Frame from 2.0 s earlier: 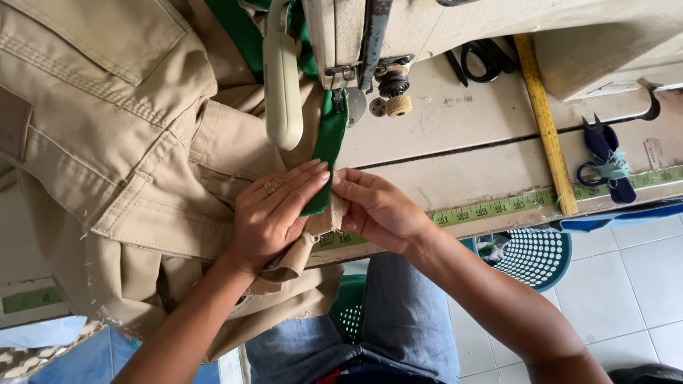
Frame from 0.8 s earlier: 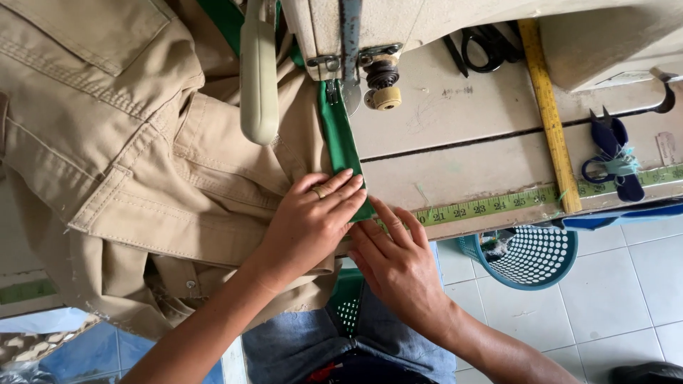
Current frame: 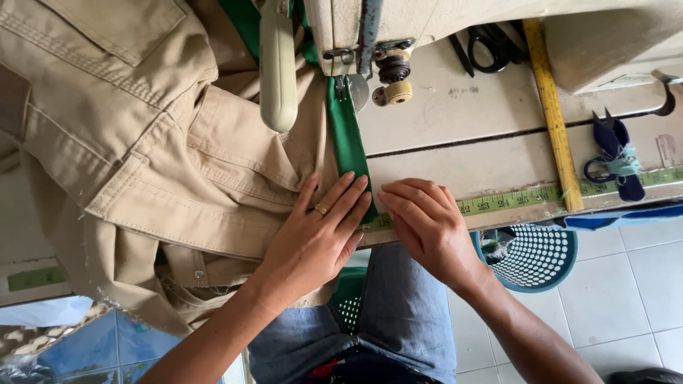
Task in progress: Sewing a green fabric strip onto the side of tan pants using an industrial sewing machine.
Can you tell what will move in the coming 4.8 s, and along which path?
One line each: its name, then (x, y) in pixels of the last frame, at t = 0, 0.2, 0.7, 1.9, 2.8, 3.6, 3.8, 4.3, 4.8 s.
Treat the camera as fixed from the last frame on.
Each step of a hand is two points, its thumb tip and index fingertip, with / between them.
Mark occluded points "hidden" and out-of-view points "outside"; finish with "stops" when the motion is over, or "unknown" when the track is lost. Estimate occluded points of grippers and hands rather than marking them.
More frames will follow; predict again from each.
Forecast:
green fabric strip: (343, 117) (340, 117) (341, 119) (341, 118) (344, 109) (346, 106) (345, 106) (340, 106) (331, 102)
left hand: (364, 234)/(369, 196) (357, 227)/(366, 199) (359, 214)/(361, 208) (359, 217)/(361, 213) (333, 140)/(341, 139) (338, 148)/(339, 148) (344, 171)/(352, 153) (335, 186)/(353, 159) (328, 167)/(346, 143)
right hand: (393, 212)/(380, 197) (383, 217)/(377, 208) (373, 219)/(375, 215) (387, 197)/(384, 192) (367, 196)/(354, 191) (367, 192)/(355, 187) (364, 194)/(352, 189) (353, 197)/(344, 188) (345, 183)/(336, 172)

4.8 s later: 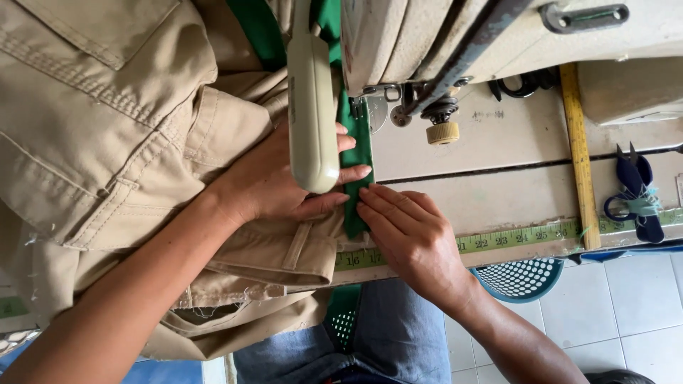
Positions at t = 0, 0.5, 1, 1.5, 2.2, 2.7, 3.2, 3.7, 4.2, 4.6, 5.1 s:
tan pants: (155, 162) (155, 144) (154, 145) (149, 156) stops
left hand: (347, 199)/(367, 170) (335, 175)/(363, 139) (332, 176)/(343, 169) (343, 213)/(356, 191) (350, 206)/(349, 195) (348, 178)/(344, 186) (352, 177)/(344, 187) (357, 183)/(343, 193) (361, 208)/(348, 206) (343, 221)/(357, 193) (337, 221)/(352, 191)
right hand: (367, 219)/(357, 206) (360, 187)/(353, 178) (364, 177)/(356, 168) (384, 211)/(367, 193) (394, 210)/(375, 203) (390, 214)/(372, 200) (377, 206)/(357, 196) (397, 217)/(376, 203) (401, 197)/(376, 182) (391, 206)/(369, 193) (379, 206)/(362, 195)

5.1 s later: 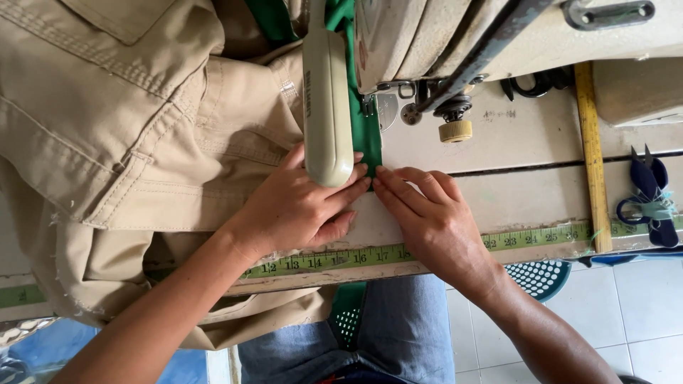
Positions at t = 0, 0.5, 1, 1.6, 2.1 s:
tan pants: (168, 143) (169, 134) (165, 126) (172, 122) (173, 115)
green fabric strip: (364, 124) (365, 111) (364, 104) (363, 103) (361, 97)
left hand: (350, 214)/(365, 185) (356, 187)/(349, 168) (351, 169)/(344, 150) (344, 154)/(332, 144) (346, 141)/(353, 114)
right hand: (393, 199)/(376, 189) (388, 171)/(375, 163) (385, 151)/(372, 140) (386, 146)/(373, 129) (417, 150)/(398, 119)

